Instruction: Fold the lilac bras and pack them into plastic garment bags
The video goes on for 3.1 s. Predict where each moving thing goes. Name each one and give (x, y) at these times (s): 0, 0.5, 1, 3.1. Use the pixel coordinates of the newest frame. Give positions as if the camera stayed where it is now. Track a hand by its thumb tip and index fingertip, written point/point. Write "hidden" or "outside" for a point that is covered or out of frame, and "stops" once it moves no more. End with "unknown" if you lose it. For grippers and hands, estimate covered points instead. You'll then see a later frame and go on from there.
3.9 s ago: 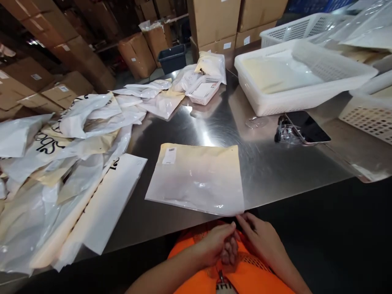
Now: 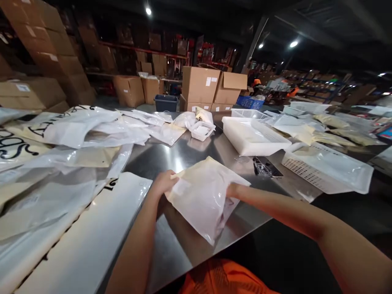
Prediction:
frosted plastic garment bag with cream edge: (204, 196) (188, 190) (189, 184) (220, 181)
lilac bra with tags: hidden hidden (203, 207) (211, 207)
left hand: (176, 178)/(175, 176) (164, 181)/(164, 174) (173, 188)/(174, 179) (93, 220)/(79, 218)

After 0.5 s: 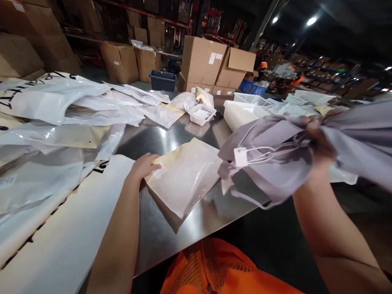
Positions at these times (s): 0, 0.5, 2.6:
frosted plastic garment bag with cream edge: (186, 176) (190, 169) (223, 169)
lilac bra with tags: hidden (201, 193) (209, 193)
left hand: (160, 165)/(160, 158) (170, 172)/(171, 164) (83, 204)/(66, 201)

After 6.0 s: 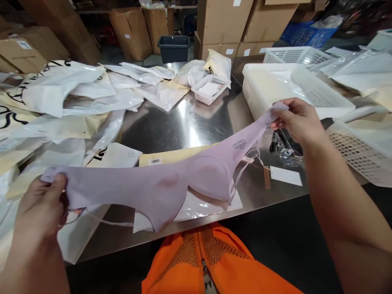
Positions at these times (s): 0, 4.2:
frosted plastic garment bag with cream edge: (184, 176) (199, 172)
left hand: (79, 171)/(76, 174) (182, 218)/(176, 233)
right hand: (273, 110)/(273, 107) (195, 184)/(195, 182)

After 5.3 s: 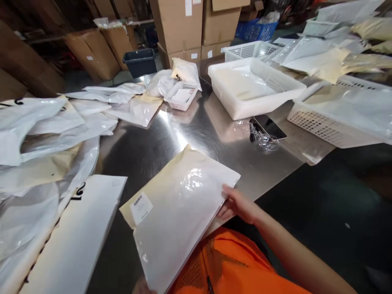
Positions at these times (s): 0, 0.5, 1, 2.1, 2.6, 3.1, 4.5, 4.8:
frosted plastic garment bag with cream edge: (179, 212) (233, 112) hidden hidden hidden hidden hidden hidden
frosted plastic garment bag with cream edge: hidden hidden hidden (156, 170) (169, 176) (172, 182) (212, 198) (215, 191)
lilac bra with tags: hidden hidden hidden hidden hidden hidden (226, 189) (216, 192)
right hand: (220, 182)/(217, 198) (286, 85)/(259, 80) (220, 171)/(218, 159) (213, 202)/(209, 196) (217, 183)/(223, 171) unknown

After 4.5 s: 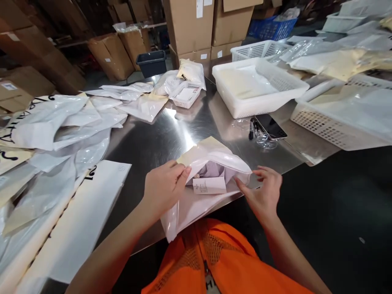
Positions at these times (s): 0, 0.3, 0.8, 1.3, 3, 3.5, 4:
frosted plastic garment bag with cream edge: (202, 184) (203, 176) (180, 167) (172, 170) stops
lilac bra with tags: (211, 173) (203, 175) (193, 178) (184, 181) (173, 183) (175, 189) (175, 192)
left hand: (187, 166)/(181, 180) (205, 179)/(208, 167) (180, 157)/(183, 150) unknown

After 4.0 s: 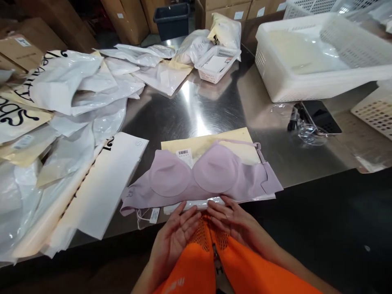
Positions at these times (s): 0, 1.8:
lilac bra with tags: (196, 177) (229, 175)
left hand: (183, 215)/(186, 202) (176, 168)/(172, 156)
right hand: (224, 214)/(221, 196) (380, 167)/(352, 151)

